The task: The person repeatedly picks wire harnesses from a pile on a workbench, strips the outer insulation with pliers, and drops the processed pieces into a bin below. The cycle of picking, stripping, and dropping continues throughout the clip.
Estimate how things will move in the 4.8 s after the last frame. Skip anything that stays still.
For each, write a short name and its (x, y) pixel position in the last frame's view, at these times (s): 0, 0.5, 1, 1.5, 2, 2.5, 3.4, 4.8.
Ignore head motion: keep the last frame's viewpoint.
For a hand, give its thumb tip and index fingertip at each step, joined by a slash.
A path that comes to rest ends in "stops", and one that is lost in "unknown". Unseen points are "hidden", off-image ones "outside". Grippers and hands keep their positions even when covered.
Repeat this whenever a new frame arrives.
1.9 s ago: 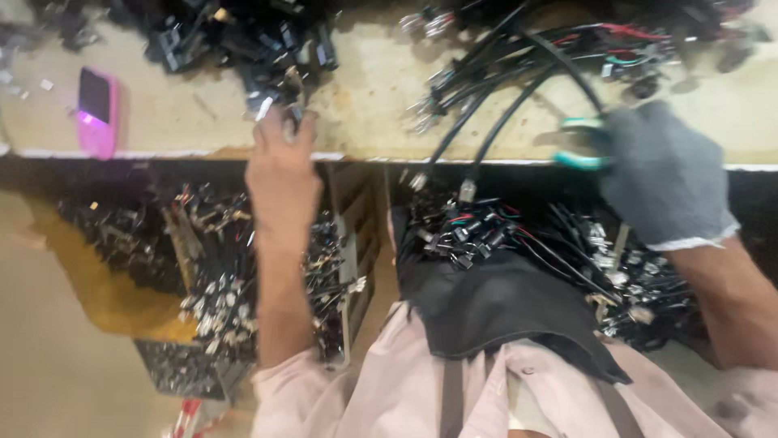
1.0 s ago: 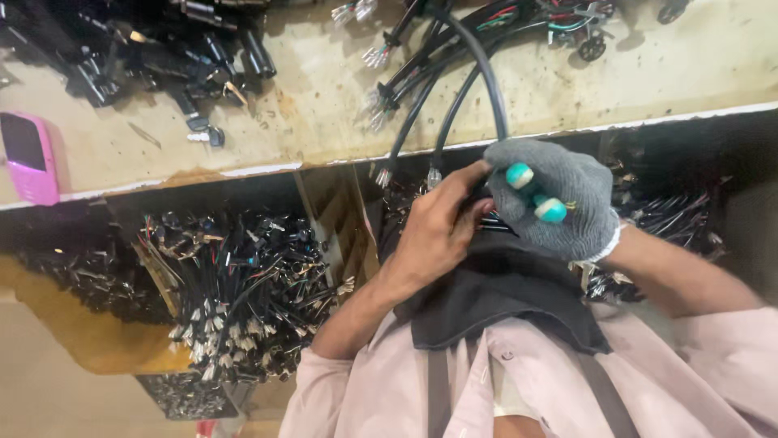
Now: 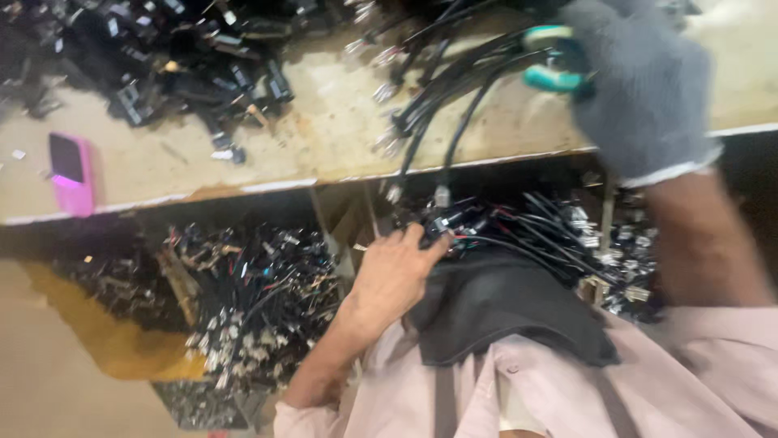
teal-handled pliers: (559, 58) (521, 148) (626, 159) (570, 195) (571, 214) (721, 240) (616, 92) (696, 200)
black wire harness: hidden (450, 107) (472, 81) (433, 105) (431, 115) (449, 160) (539, 248) hidden
black wire harness: hidden hidden hidden hidden hidden hidden (441, 90) (413, 125)
black ignition lock barrel: hidden hidden (484, 201) (486, 215) (487, 218) (487, 266) hidden hidden
left hand: (441, 265)/(461, 232) (246, 44)/outside (501, 229)/(500, 196) (496, 233)/(499, 202) (507, 228)/(504, 196) (512, 283)/(507, 247) (311, 45)/(310, 2) (484, 219)/(484, 193)
right hand: (562, 61)/(558, 31) (528, 147)/(543, 124) (565, 145)/(560, 117) (505, 182)/(508, 175) (539, 207)/(532, 192) (582, 222)/(577, 211) (583, 86)/(581, 59) (540, 207)/(540, 184)

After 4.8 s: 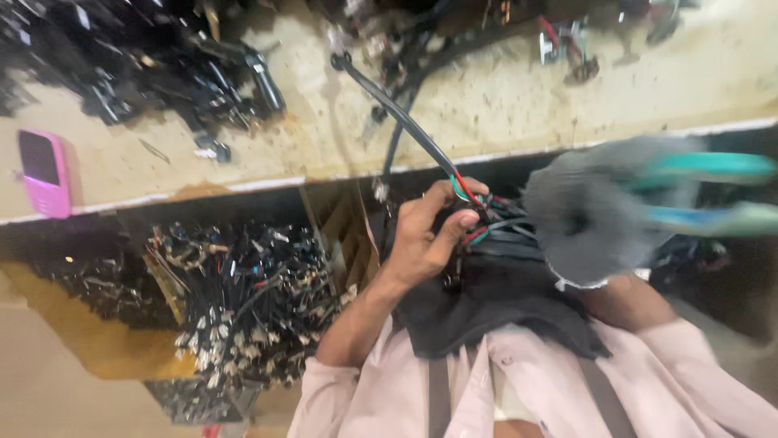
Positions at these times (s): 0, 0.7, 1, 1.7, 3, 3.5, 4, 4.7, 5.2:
teal-handled pliers: (687, 195) (504, 98) (491, 149) (531, 224) (512, 86) (503, 84) (488, 247) (655, 80) (599, 100)
black wire harness: hidden (451, 79) (440, 168) (408, 205) hidden hidden hidden hidden hidden
black wire harness: hidden hidden hidden hidden (427, 87) (426, 89) (467, 102) (449, 139) (458, 118)
black ignition lock barrel: hidden hidden hidden hidden hidden (238, 19) (450, 202) (435, 230) (441, 219)
left hand: (476, 214)/(476, 188) (383, 145)/(413, 108) (296, 2)/outside (481, 219)/(480, 185) (355, 164)/(364, 128) (303, 28)/(260, 2) (471, 209)/(476, 176) (445, 238)/(448, 191) (453, 223)/(451, 192)
right hand: (532, 202)/(533, 179) (506, 73)/(516, 68) (506, 142)/(504, 130) (500, 223)/(490, 209) (493, 85)/(511, 58) (520, 76)/(533, 51) (492, 217)/(485, 199) (560, 130)/(559, 136) (496, 159)/(502, 157)

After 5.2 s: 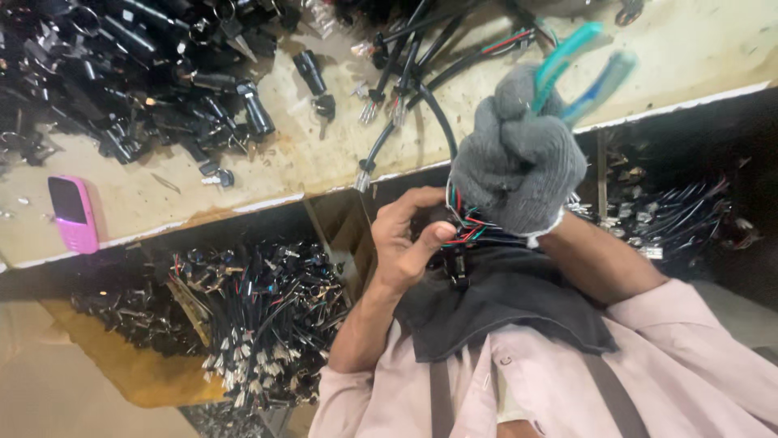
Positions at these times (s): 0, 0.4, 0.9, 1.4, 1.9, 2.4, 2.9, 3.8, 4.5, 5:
teal-handled pliers: (574, 88) (490, 27) (508, 113) (493, 145) (482, 259) (643, 154) (616, 155) (573, 156) (569, 246) (665, 189)
black wire harness: (440, 122) (562, 284) hidden hidden hidden hidden hidden hidden hidden hidden
black wire harness: hidden (415, 100) (424, 99) (407, 122) (399, 120) (403, 134) (528, 232) hidden hidden hidden
black wire harness: hidden hidden hidden hidden hidden hidden hidden (478, 83) (447, 102) (406, 145)
black ignition lock barrel: (310, 73) (310, 73) (310, 67) (462, 193) (443, 204) (456, 215) hidden hidden hidden hidden
black ignition lock barrel: hidden hidden hidden hidden hidden hidden hidden (425, 181) (461, 208) (453, 228)
left hand: (447, 224)/(444, 194) (489, 254)/(509, 209) (322, 74)/(291, 49) (471, 201)/(473, 166) (468, 200)/(470, 173) (477, 216)/(472, 185) (448, 237)/(454, 195) (435, 183)/(430, 148) (466, 209)/(479, 184) (474, 230)/(473, 195)
right hand: (481, 157)/(487, 154) (451, 34)/(445, 11) (509, 106)/(516, 91) (514, 131)/(505, 107) (485, 223)/(456, 198) (519, 176)/(513, 163) unknown

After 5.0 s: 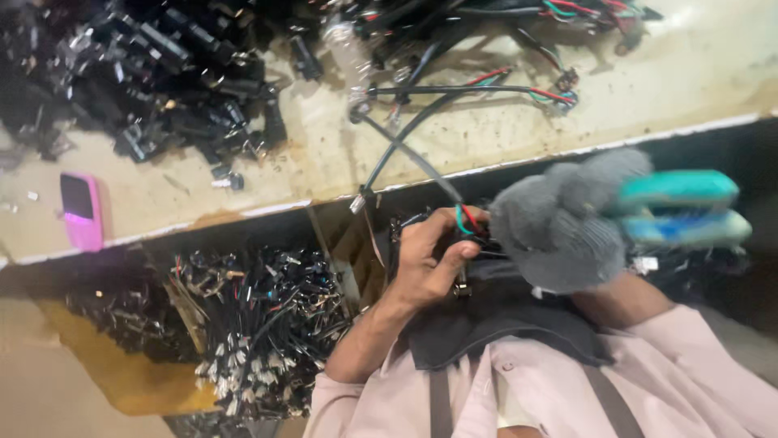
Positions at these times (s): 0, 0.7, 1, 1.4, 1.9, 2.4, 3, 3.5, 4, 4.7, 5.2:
teal-handled pliers: (663, 209) (524, 141) (621, 118) (493, 288) (667, 190) (482, 117) (554, 99) (582, 168) (714, 209) (476, 33) (451, 185)
black wire harness: (413, 158) (524, 250) hidden hidden hidden hidden hidden hidden hidden hidden hidden
black wire harness: (468, 89) (456, 99) (485, 77) (417, 141) (420, 154) (521, 250) hidden hidden hidden hidden hidden
black wire harness: (416, 120) (416, 120) (416, 120) (416, 120) (416, 120) (405, 127) (444, 130) (417, 188) (396, 226) (514, 243) hidden
bundle of black wire harnesses: hidden hidden hidden hidden hidden hidden hidden hidden hidden (436, 25) (445, 129)
black ignition lock barrel: hidden (275, 40) (448, 195) (470, 224) (468, 233) hidden hidden hidden hidden hidden hidden
black ignition lock barrel: hidden hidden hidden hidden hidden hidden (388, 149) (456, 217) (457, 236) hidden hidden
left hand: (478, 242)/(477, 209) (304, 61)/(304, 43) (463, 192)/(444, 148) (477, 216)/(491, 195) (476, 228)/(481, 209) (444, 238)/(439, 208) (393, 169)/(391, 137) (463, 224)/(481, 207) (480, 235)/(481, 211) (434, 234)/(433, 198) (202, 109)/(156, 86)
right hand: (532, 222)/(528, 210) (547, 132)/(549, 111) (567, 134)/(570, 119) (502, 252)/(484, 237) (554, 200)/(550, 212) (498, 101)/(495, 98) (526, 107)/(528, 92) (519, 190)/(532, 190) (563, 223)/(566, 245) (488, 17)/outside (453, 133)/(459, 124)

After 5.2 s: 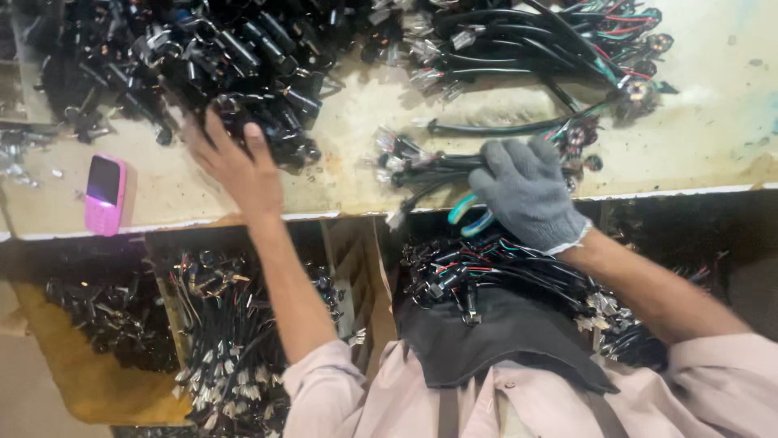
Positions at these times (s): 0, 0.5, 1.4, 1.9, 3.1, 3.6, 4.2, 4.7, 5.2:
teal-handled pliers: (474, 215) (466, 186) (533, 212) (525, 190) (666, 242) (552, 169) (594, 153) (495, 315) (658, 207)
bundle of black wire harnesses: (474, 164) (508, 122) stops
black wire harness: hidden hidden (456, 154) (448, 174) (446, 201) hidden hidden hidden hidden
black wire harness: hidden hidden hidden hidden hidden (486, 134) (484, 129) (430, 186) (447, 194)
black ignition lock barrel: hidden (295, 120) (447, 214) (470, 234) (484, 274) hidden hidden hidden hidden
black ignition lock barrel: hidden hidden hidden hidden hidden hidden (416, 214) (459, 251) (480, 269)
left hand: (249, 117)/(207, 91) (305, 119)/(276, 101) (459, 223)/(457, 201) (473, 238)/(486, 220) (508, 279)/(509, 243) (410, 235)/(415, 214) (438, 223)/(413, 182) (477, 254)/(483, 230) (501, 281)/(496, 237)
right hand: (482, 169)/(489, 162) (486, 181)/(487, 166) (543, 213)/(538, 184) (543, 195)/(536, 168) (572, 255)/(577, 256) (568, 160)/(568, 157) (535, 182)/(545, 183) (491, 269)/(490, 261) (556, 227)/(542, 217)

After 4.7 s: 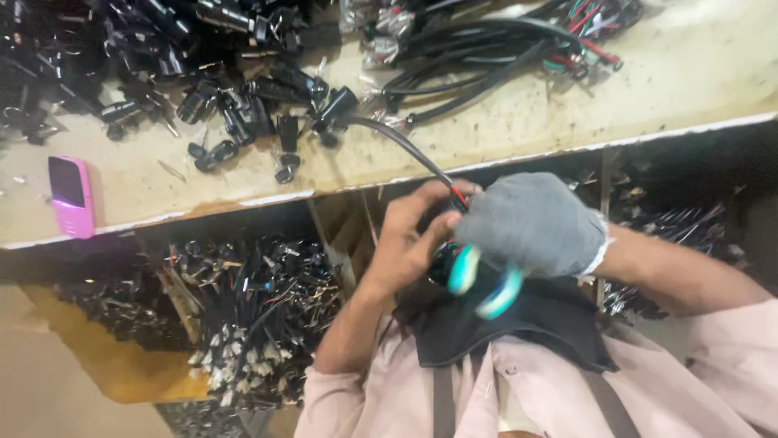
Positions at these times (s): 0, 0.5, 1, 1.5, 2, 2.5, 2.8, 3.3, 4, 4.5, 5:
teal-handled pliers: (486, 280) (661, 146) (585, 123) (618, 137) (732, 172) (563, 60) (552, 174) (610, 103) (537, 263) (627, 110) (521, 125)
black wire harness: (407, 146) (426, 154) (520, 241) hidden hidden hidden hidden hidden hidden hidden hidden
black wire harness: hidden hidden (491, 39) (492, 54) (444, 112) (534, 236) hidden hidden hidden hidden hidden
black wire harness: hidden hidden hidden hidden hidden hidden (464, 110) (467, 81) (423, 135) (427, 160) hidden
black ignition lock barrel: (442, 217) (466, 234) hidden hidden hidden hidden hidden hidden hidden hidden hidden
black ignition lock barrel: (336, 109) (336, 109) (337, 105) (469, 195) (471, 222) (462, 224) hidden hidden hidden hidden hidden
black ignition lock barrel: hidden hidden hidden hidden hidden hidden hidden (390, 157) (472, 217) (479, 241) hidden
left hand: (462, 218)/(468, 190) (490, 244)/(481, 196) (366, 129)/(341, 91) (476, 205)/(490, 176) (493, 228)/(491, 198) (459, 250)/(490, 196) (328, 78)/(328, 28) (403, 156)/(405, 122) (490, 218)/(497, 200) (498, 249)/(499, 198) (312, 145)/(272, 114)
right hand: (479, 231)/(479, 223) (544, 180)/(529, 171) (563, 105)/(582, 87) (560, 145)/(563, 109) (575, 212)/(575, 176) (597, 48)/(583, 29) (558, 134)/(556, 118) (544, 126)/(550, 109) (517, 246)/(504, 219) (545, 144)/(544, 132) (529, 83)/(523, 63)

